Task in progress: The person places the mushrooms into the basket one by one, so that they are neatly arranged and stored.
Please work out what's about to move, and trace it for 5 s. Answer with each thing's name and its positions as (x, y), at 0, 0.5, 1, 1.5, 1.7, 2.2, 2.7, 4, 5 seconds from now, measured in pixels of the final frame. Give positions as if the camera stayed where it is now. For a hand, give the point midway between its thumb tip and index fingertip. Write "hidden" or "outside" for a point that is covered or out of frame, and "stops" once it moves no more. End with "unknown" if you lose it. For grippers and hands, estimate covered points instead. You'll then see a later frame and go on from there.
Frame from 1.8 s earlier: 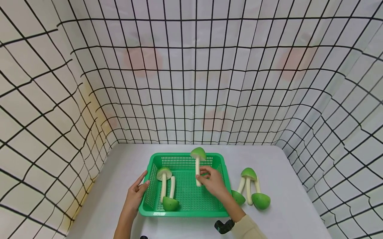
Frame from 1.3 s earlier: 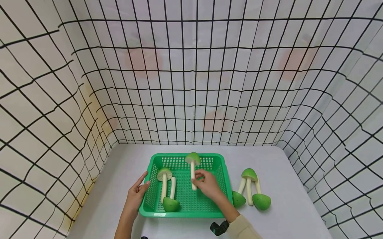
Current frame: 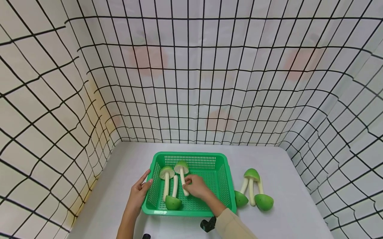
right hand: (186, 183) (183, 187) (184, 186) (188, 184) (190, 184) (205, 176) (219, 170) (254, 175) (261, 185)

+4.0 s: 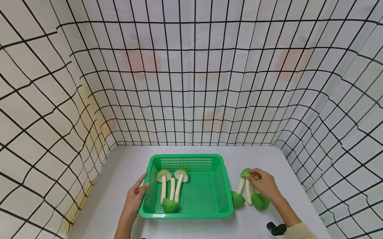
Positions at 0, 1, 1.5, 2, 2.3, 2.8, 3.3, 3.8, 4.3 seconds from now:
green-capped toy mushroom: (259, 198) (259, 198) (260, 197) (262, 197) (263, 196) (261, 188) (250, 182) (238, 180) (229, 178)
right hand: (250, 175) (257, 184) (261, 188) (263, 190) (264, 189) (262, 179) (251, 173) (240, 171) (231, 168)

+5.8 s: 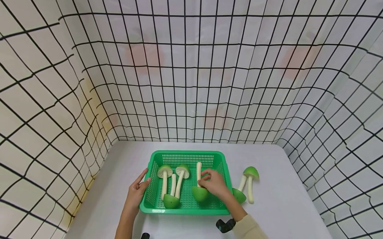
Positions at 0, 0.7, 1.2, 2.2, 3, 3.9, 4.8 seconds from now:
green-capped toy mushroom: (199, 186) (194, 190) (191, 193) stops
right hand: (201, 178) (196, 182) (193, 186) (194, 186) (192, 184) (201, 179) (233, 168)

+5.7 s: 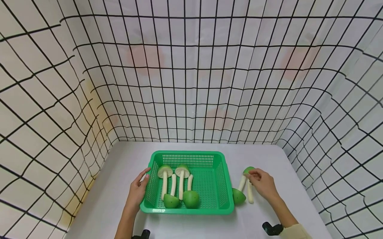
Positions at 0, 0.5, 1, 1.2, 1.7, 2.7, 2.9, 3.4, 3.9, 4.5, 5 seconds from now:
green-capped toy mushroom: (249, 181) (249, 181) (250, 180) (250, 181) (255, 175) (239, 165) (234, 164) (226, 164) (216, 164) (207, 167) (204, 170)
right hand: (250, 173) (253, 179) (253, 185) (253, 186) (257, 181) (239, 169) (235, 169) (227, 168) (217, 168) (209, 171) (205, 175)

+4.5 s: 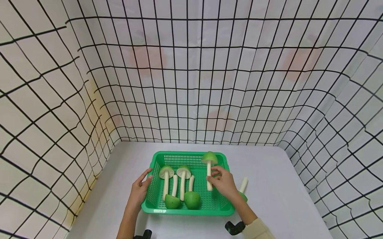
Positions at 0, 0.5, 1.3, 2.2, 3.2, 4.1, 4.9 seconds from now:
green-capped toy mushroom: (209, 168) (205, 171) (201, 176) (197, 178) stops
right hand: (211, 172) (206, 176) (203, 180) (199, 185) (207, 177) (233, 168) (244, 174)

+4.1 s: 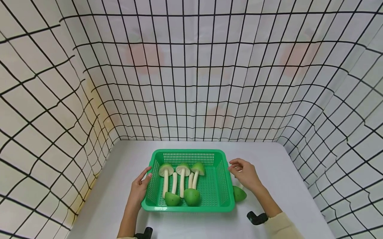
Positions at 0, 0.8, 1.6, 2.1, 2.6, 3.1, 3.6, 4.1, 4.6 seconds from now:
green-capped toy mushroom: (239, 191) (239, 191) (240, 188) (242, 189) (245, 186) (246, 177) (238, 174) (227, 175) (219, 177)
right hand: (232, 165) (243, 170) (244, 180) (246, 181) (249, 176) (248, 165) (239, 161) (229, 162) (220, 163)

